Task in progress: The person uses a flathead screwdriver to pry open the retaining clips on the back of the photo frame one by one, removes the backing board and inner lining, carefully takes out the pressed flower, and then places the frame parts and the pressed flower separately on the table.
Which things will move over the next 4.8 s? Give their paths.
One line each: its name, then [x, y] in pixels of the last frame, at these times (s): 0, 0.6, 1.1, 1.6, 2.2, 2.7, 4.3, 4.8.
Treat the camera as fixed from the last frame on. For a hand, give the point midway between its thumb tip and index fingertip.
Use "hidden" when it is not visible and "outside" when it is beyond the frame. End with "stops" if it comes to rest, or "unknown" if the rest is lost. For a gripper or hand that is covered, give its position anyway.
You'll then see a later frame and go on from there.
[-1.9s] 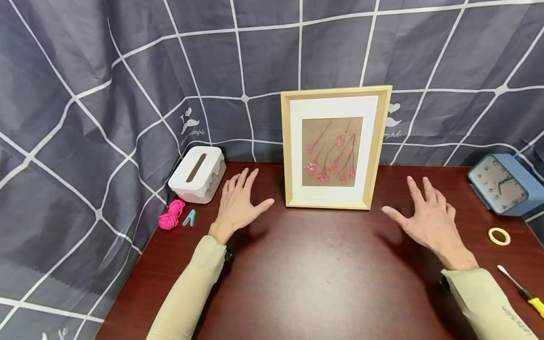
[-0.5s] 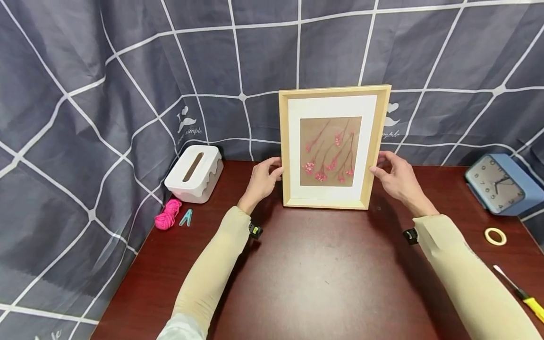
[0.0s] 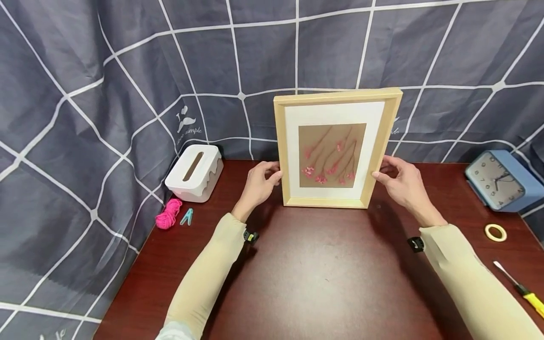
wooden photo frame: [332, 153] [338, 177] [336, 231] [330, 238] stops
left hand: [285, 169] [281, 182] [282, 214] [282, 222] [287, 228] [288, 233] stops
right hand: [378, 166] [384, 195] [383, 221] [385, 229] [379, 232] [377, 236] unknown

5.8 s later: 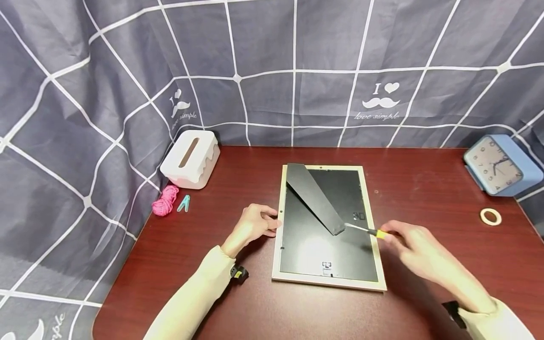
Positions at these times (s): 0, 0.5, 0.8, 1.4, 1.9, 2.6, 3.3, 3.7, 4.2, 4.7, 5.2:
yellow and black flathead screwdriver: [375, 232] [319, 243] [309, 246] [309, 248] [308, 247] [306, 247] [306, 244] stops
right hand: [384, 237] [326, 246] [315, 248] [315, 250] [315, 250] [316, 250] [319, 248] [319, 248] [320, 247] [314, 249] [313, 248]

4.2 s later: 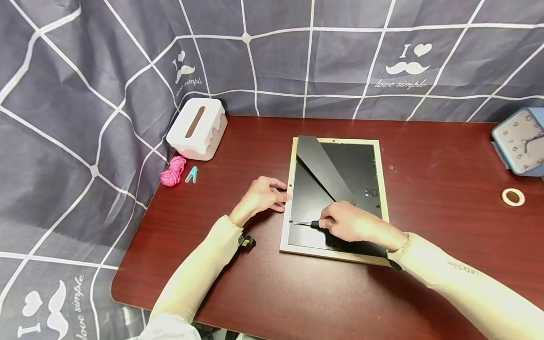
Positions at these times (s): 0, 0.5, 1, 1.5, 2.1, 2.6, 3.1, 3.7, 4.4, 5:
wooden photo frame: [336, 197] [336, 197] [336, 197] [336, 197] [337, 198] [341, 201] [347, 203] stops
yellow and black flathead screwdriver: [316, 224] [316, 223] [314, 223] [322, 215] [323, 205] [320, 202] [312, 200] [309, 199] [306, 199] [302, 200]
left hand: [293, 193] [293, 194] [293, 194] [295, 186] [294, 191] [295, 203] [308, 217] [275, 177] [280, 175] [281, 175]
right hand: [331, 226] [325, 228] [324, 227] [330, 221] [331, 213] [327, 209] [319, 204] [317, 205] [314, 205] [311, 208]

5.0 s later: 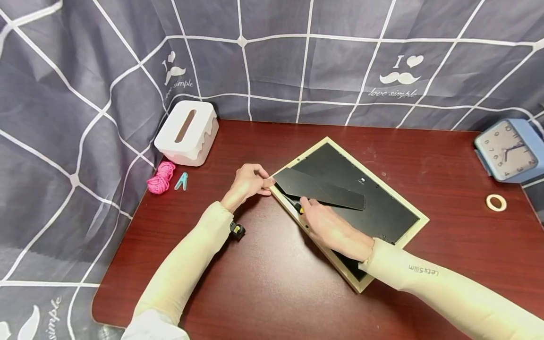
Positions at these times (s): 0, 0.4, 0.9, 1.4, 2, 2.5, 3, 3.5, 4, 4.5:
yellow and black flathead screwdriver: [298, 207] [309, 210] [323, 200] [324, 189] [312, 198] stops
left hand: [276, 182] [276, 177] [275, 192] [280, 217] [284, 229] [287, 205] stops
right hand: [308, 215] [318, 217] [330, 207] [330, 196] [322, 202] stops

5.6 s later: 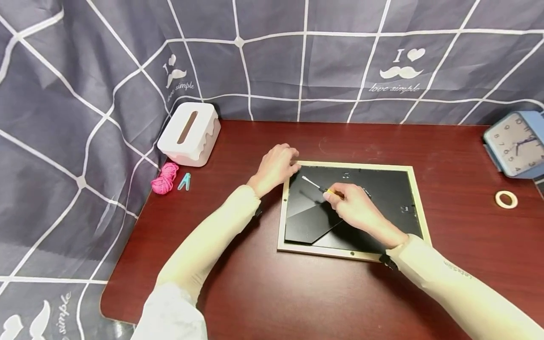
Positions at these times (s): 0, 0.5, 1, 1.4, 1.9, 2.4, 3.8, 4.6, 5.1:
wooden photo frame: [353, 210] [351, 210] [349, 208] [348, 210] [344, 209] [339, 202] stops
yellow and black flathead screwdriver: [324, 190] [333, 188] [330, 191] [324, 197] [318, 212] [316, 222] [315, 217] stops
left hand: [301, 161] [306, 167] [292, 180] [290, 193] [282, 215] [286, 221] [287, 226] stops
right hand: [330, 200] [337, 198] [333, 201] [329, 207] [325, 221] [324, 230] [327, 227] [322, 226] [319, 226]

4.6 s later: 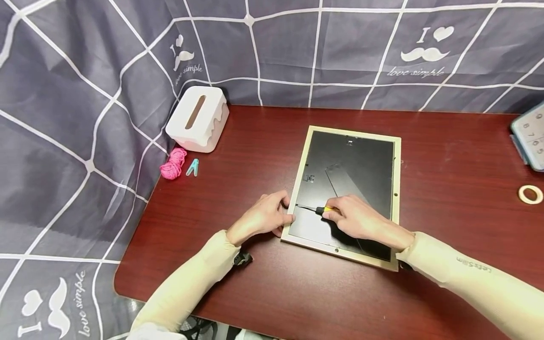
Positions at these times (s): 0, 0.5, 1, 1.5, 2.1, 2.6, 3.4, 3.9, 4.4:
yellow and black flathead screwdriver: [321, 210] [321, 211] [321, 211] [321, 210] [321, 210] [321, 210] [321, 209] [335, 187] [327, 179]
left hand: [294, 216] [294, 216] [293, 216] [293, 216] [293, 216] [293, 216] [293, 215] [299, 186] [305, 181]
right hand: [332, 218] [329, 218] [328, 218] [328, 218] [327, 217] [326, 217] [328, 217] [342, 196] [331, 186]

